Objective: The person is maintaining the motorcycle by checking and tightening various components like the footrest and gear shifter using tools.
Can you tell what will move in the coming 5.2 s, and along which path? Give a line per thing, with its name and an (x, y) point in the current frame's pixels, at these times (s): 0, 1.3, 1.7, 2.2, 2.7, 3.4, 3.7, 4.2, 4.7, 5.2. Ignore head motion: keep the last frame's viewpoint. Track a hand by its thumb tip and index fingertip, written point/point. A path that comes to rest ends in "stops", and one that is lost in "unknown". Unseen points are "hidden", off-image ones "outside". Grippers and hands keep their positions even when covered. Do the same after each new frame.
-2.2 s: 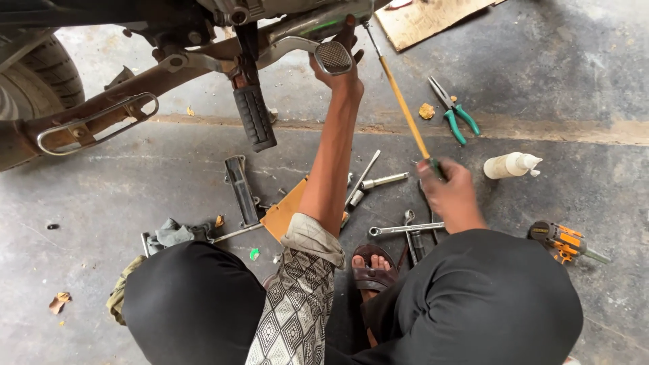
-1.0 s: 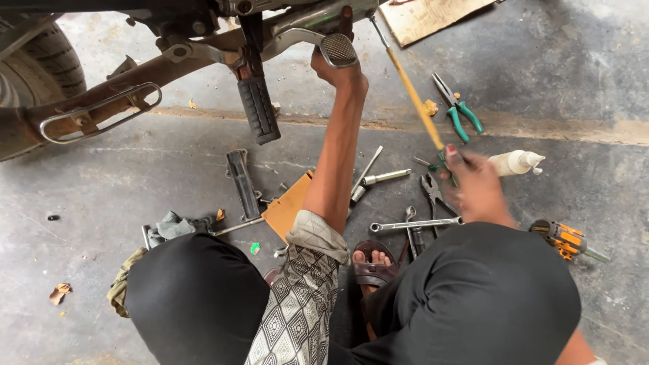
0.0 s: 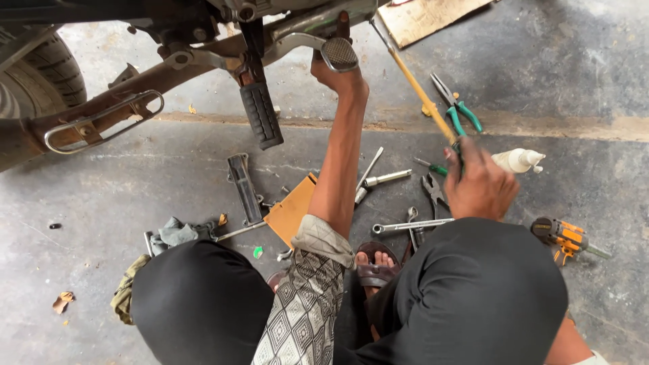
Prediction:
long screwdriver with yellow shaft and green handle: (426, 101) (427, 94) (430, 89) (431, 92) (433, 87) (431, 97) (424, 98) (428, 99) (424, 101) (421, 102)
left hand: (342, 32)/(340, 33) (346, 28)/(344, 27) (344, 27)/(341, 27) (349, 25)/(345, 34) (344, 24)/(342, 31) (346, 21)/(341, 30) (345, 22)/(341, 29) (348, 20)/(338, 29) (341, 28)/(336, 26) (338, 29)/(333, 28)
right hand: (443, 153)/(459, 145) (446, 153)/(451, 159) (447, 146)/(460, 148) (449, 150)/(459, 144) (461, 139)/(467, 139) (457, 140)/(447, 144) (458, 139)/(448, 153) (462, 138)/(438, 152) (461, 141)/(436, 152) (454, 147)/(456, 140)

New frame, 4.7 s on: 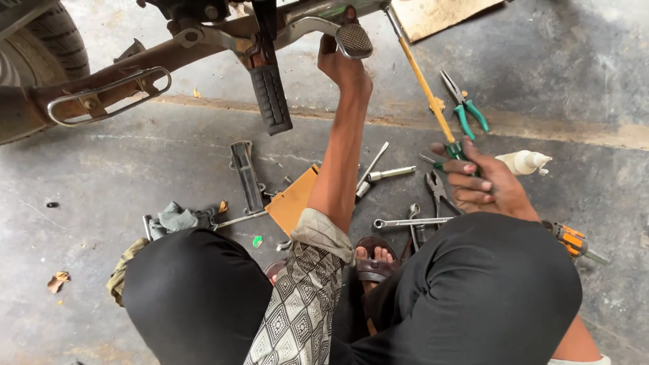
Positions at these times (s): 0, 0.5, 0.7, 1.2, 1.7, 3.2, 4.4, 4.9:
long screwdriver with yellow shaft and green handle: (431, 98) (428, 100) (430, 89) (434, 90) (424, 99) (398, 154) (372, 174) (345, 135)
small dark screw: hidden hidden hidden hidden hidden (335, 128) (324, 101) (295, 48)
left hand: (349, 22)/(344, 20) (346, 23)/(342, 22) (347, 24)/(341, 23) (343, 25)/(339, 23) (341, 28)/(338, 28) (345, 129)/(345, 128) (315, 98)/(324, 96) (286, 54)/(292, 44)
right hand: (467, 140)/(441, 151) (460, 146)/(462, 139) (474, 142)/(458, 145) (460, 146)/(470, 128) (458, 145)/(449, 157) (409, 199)/(414, 193) (394, 207)/(392, 203) (367, 180)/(360, 182)

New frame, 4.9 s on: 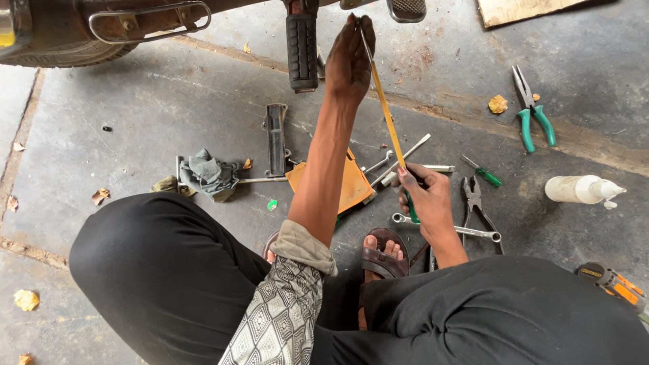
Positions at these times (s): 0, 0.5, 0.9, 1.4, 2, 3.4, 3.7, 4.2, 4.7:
long screwdriver with yellow shaft and green handle: (389, 122) (380, 112) (381, 114) (380, 114) (378, 117) (366, 115) stops
small dark screw: (359, 22) (351, 11) (351, 11) hidden hidden hidden hidden (347, 3) (343, 7)
left hand: (348, 27)/(357, 18) (341, 18)/(352, 9) (343, 17)/(353, 10) (340, 11)/(347, 0) (341, 12)/(345, 5) (334, 1)/(345, 1) (337, 3)/(347, 1) (339, 4)/(354, 1) (350, 59)/(365, 48)
right hand: (401, 173)/(393, 174) (390, 164)/(385, 163) (388, 164)/(384, 164) (386, 160)/(383, 158) (392, 160)/(379, 164) (385, 164)/(376, 182) (383, 162)/(366, 190) (390, 159)/(364, 180) (378, 162)/(362, 178)

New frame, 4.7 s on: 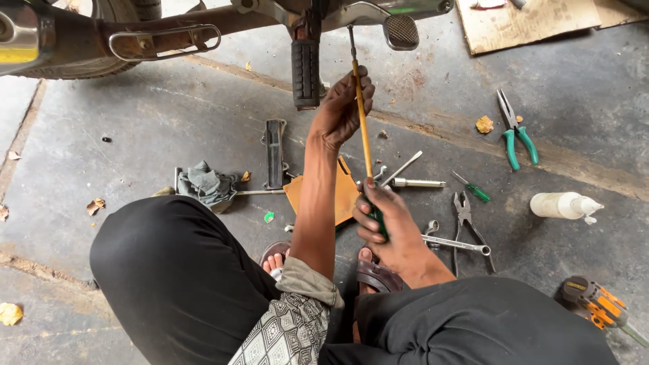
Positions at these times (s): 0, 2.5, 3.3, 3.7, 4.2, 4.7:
long screwdriver with yellow shaft and green handle: (364, 132) (382, 134) (384, 135) (383, 127) (389, 122) (389, 125)
left hand: (352, 79)/(367, 69) (377, 88)/(389, 81) (378, 94)/(392, 89) (378, 88)/(392, 81) (385, 87)/(397, 83) (384, 80)/(399, 80)
right hand: (379, 177)/(363, 192) (382, 199)/(399, 208) (386, 191)/(403, 213) (381, 199)/(404, 211) (380, 200)/(368, 226) (388, 192)/(411, 206)

